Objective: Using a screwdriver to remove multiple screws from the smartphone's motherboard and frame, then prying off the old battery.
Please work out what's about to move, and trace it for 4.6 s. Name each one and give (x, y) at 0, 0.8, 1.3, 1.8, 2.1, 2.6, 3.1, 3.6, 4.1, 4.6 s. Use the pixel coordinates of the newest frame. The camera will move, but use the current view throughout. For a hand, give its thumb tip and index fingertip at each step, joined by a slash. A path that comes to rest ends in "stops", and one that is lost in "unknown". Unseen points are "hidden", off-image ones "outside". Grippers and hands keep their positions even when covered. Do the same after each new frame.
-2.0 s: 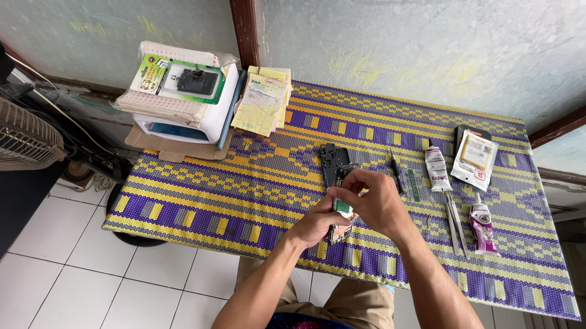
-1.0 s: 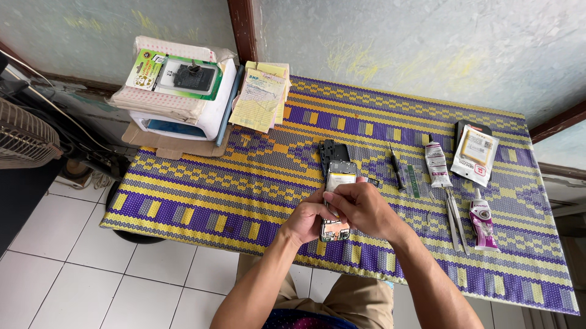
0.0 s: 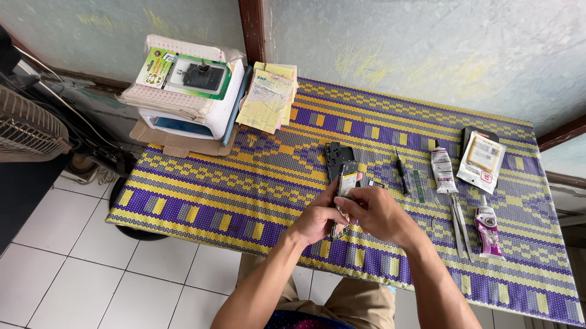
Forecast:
opened smartphone body: (344, 200) (346, 200) (347, 201) (349, 203) (346, 204) (343, 204) (339, 208) (338, 214) stops
old silver phone battery with yellow edges: (347, 191) (347, 194) (349, 194) (351, 194) (348, 192) (345, 191) (341, 193) (340, 199) stops
left hand: (347, 232)/(358, 181) (355, 228)/(351, 167) (359, 226)/(344, 208) (353, 219)/(344, 201) (337, 179)/(352, 175) (332, 178)/(357, 188) (328, 176)/(346, 202) (330, 180)/(344, 206) stops
right hand: (344, 206)/(348, 224) (351, 195)/(352, 222) (345, 204)/(358, 225) (342, 197)/(353, 223) (336, 203)/(345, 227) (337, 200)/(340, 224) (334, 202)/(339, 226) (333, 208)/(340, 232) stops

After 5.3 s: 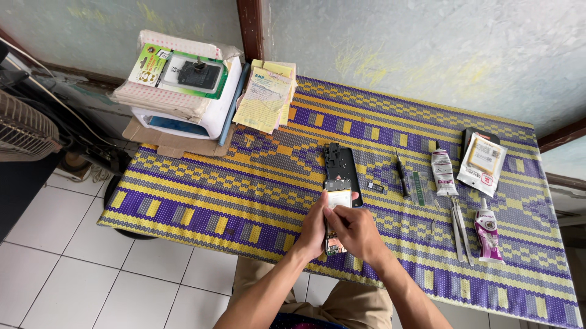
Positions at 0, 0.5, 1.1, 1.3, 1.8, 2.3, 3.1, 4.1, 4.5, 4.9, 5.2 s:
opened smartphone body: (337, 217) (340, 212) (343, 218) (343, 217) (339, 224) (334, 195) (323, 195) (333, 196) (331, 191) (333, 196) (351, 202)
old silver phone battery with yellow edges: (339, 203) (339, 201) (344, 208) (344, 207) (346, 221) (341, 201) (328, 202) (339, 203) (340, 196) (345, 195) (356, 203)
left hand: (327, 187)/(348, 209) (320, 198)/(358, 192) (322, 201)/(358, 207) (324, 200)/(358, 207) (331, 176)/(367, 207) (343, 196)/(338, 179) (339, 194)/(321, 182) (340, 198)/(336, 186) (339, 199)/(340, 181) (335, 206)/(336, 186) (343, 232)/(353, 195)
right hand: (329, 217)/(339, 238) (328, 223)/(339, 236) (332, 227)/(341, 244) (331, 227)/(341, 243) (355, 210)/(353, 192) (358, 207)/(363, 197) (347, 220)/(351, 204) (358, 204)/(360, 201) (353, 207)/(358, 205) (367, 195)/(347, 214) (368, 199)/(362, 216)

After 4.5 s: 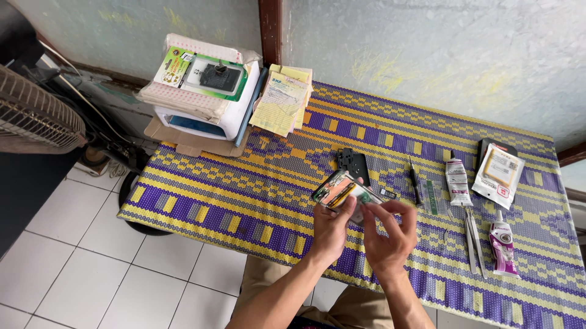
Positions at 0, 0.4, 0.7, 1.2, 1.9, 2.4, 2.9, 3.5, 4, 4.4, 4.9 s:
opened smartphone body: (346, 196) (347, 200) (366, 207) (364, 206) (362, 203) (361, 201) (357, 205) (361, 205) (365, 202) (368, 207) (364, 230)
old silver phone battery with yellow edges: (354, 201) (359, 200) (371, 208) (371, 200) (367, 202) (367, 195) (363, 198) (366, 197) (371, 197) (375, 198) (370, 218)
left hand: (353, 204)/(355, 186) (349, 210)/(350, 191) (358, 236)/(368, 200) (368, 239)/(382, 193) (359, 230)/(377, 187) (358, 226)/(374, 174) (360, 228)/(374, 174) (362, 233)/(372, 178) (373, 228)/(376, 186) (365, 213)/(380, 224) (360, 237)/(378, 235)
right hand: (367, 212)/(372, 210) (382, 201)/(361, 219) (383, 205)/(376, 222) (360, 217)/(361, 228) (383, 202)/(370, 224) (358, 210)/(363, 232) (357, 210)/(369, 235) (355, 214)/(374, 235) (357, 202)/(375, 231) (359, 206)/(362, 237) (356, 230)/(362, 253)

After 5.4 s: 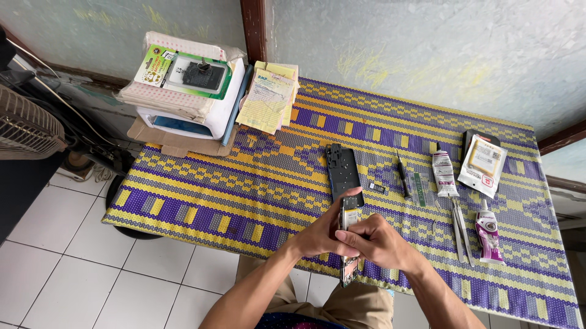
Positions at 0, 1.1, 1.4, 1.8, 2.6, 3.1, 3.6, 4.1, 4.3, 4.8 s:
opened smartphone body: (349, 240) (347, 240) (345, 239) (344, 237) (348, 236) (348, 226) stops
left hand: (355, 258)/(362, 194) (354, 250)/(363, 205) (352, 247)/(361, 205) (350, 247)/(359, 204) (355, 252)/(374, 200) (354, 235)/(358, 183) (357, 239)/(359, 185) stops
right hand: (339, 242)/(360, 260) (339, 234)/(353, 259) (338, 233)/(355, 257) (337, 232)/(352, 257) (340, 234)/(354, 258) (345, 218)/(356, 250) (350, 222)/(364, 252) stops

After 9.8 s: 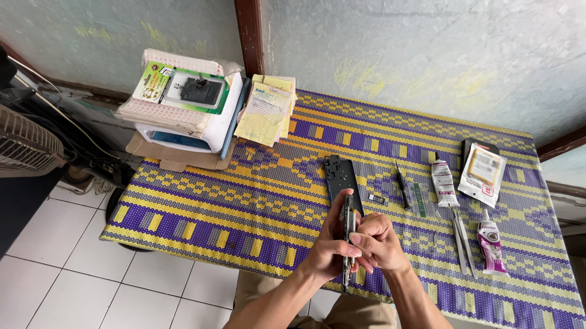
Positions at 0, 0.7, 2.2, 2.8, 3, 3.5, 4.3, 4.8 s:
opened smartphone body: (348, 242) (347, 241) (344, 238) (336, 234) (329, 227) (332, 218) (338, 222) (337, 222)
old silver phone battery with yellow edges: (353, 234) (352, 234) (355, 233) (359, 228) (357, 224) (368, 208) (371, 216) (372, 223)
left hand: (356, 254)/(354, 194) (355, 253)/(352, 194) (351, 247)/(351, 190) (340, 242)/(344, 187) (327, 234)/(345, 213) (334, 202)/(343, 192) (357, 220)/(351, 213) (357, 213)/(346, 219)
right hand: (352, 241)/(371, 265) (352, 241)/(370, 263) (355, 236)/(376, 257) (367, 232)/(386, 256) (366, 225)/(386, 252) (373, 211)/(380, 194) (366, 213)/(366, 207) (359, 229)/(363, 219)

